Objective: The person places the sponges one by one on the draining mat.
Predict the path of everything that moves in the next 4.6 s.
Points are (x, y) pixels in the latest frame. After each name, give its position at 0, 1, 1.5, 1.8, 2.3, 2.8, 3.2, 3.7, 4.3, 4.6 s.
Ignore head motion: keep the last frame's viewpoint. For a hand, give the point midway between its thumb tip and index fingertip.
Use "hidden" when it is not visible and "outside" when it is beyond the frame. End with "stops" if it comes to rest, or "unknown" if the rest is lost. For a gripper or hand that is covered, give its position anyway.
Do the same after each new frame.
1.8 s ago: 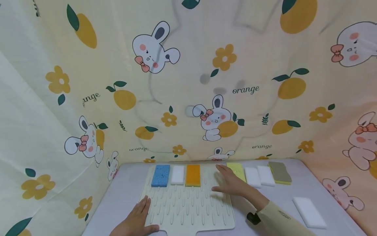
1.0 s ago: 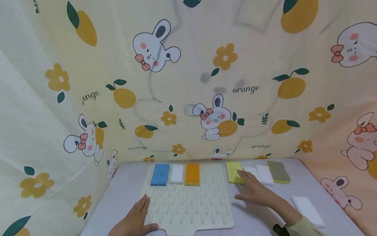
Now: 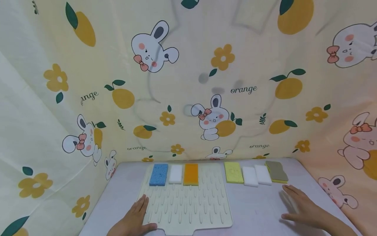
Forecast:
white sponge: (305, 209) (305, 209) (302, 209) (292, 204) (268, 195) (255, 189) (245, 185) (230, 180) (218, 174) (213, 173)
right hand: (285, 202) (302, 210) (300, 210) (291, 203) (270, 196) (256, 190) (246, 185) (231, 180) (220, 174) (215, 172)

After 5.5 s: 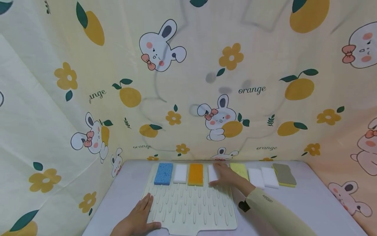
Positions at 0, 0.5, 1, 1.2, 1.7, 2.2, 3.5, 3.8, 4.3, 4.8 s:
right hand: (215, 174) (215, 174) (227, 173) (235, 173) (259, 174) (277, 175) (286, 173) (286, 173) (289, 175) (293, 176)

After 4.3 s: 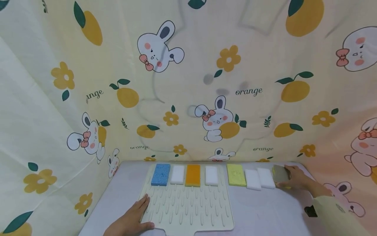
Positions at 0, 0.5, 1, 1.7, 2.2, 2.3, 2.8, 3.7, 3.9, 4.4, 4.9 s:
gray and yellow scouring sponge: (281, 175) (284, 176) (284, 172) (261, 173) (245, 175) (241, 176) (224, 180) (192, 189) (186, 191) (170, 198) (162, 200)
right hand: (285, 175) (289, 176) (289, 172) (265, 172) (249, 175) (246, 175) (227, 178) (196, 188) (189, 190) (174, 196) (166, 198)

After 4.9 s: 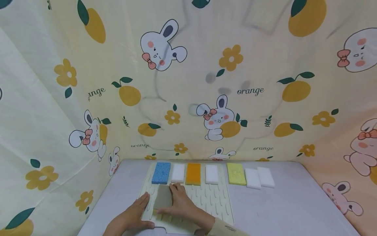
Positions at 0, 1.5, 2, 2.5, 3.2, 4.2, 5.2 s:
right hand: (167, 196) (161, 196) (172, 193) (190, 189) (216, 182) (261, 176) (267, 175)

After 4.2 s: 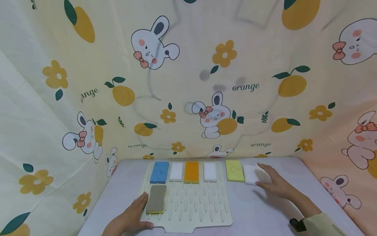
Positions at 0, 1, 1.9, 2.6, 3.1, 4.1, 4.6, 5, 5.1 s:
white sponge: (262, 174) (262, 174) (264, 173) (264, 167) (255, 169) (238, 174) (231, 178) (224, 181) (222, 182)
right hand: (259, 173) (266, 171) (267, 172) (268, 167) (260, 169) (242, 174) (234, 177) (228, 179) (226, 180)

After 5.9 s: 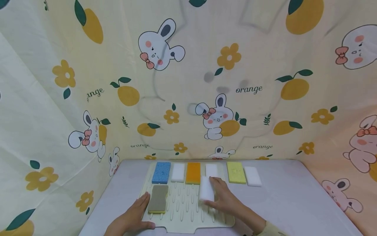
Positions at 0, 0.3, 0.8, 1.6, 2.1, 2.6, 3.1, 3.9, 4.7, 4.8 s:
white sponge: (207, 189) (201, 191) (191, 195) (179, 198) (176, 200) stops
right hand: (210, 189) (203, 191) (194, 195) (181, 198) (178, 200) (179, 199) (184, 193) (202, 185) (223, 179) (226, 178)

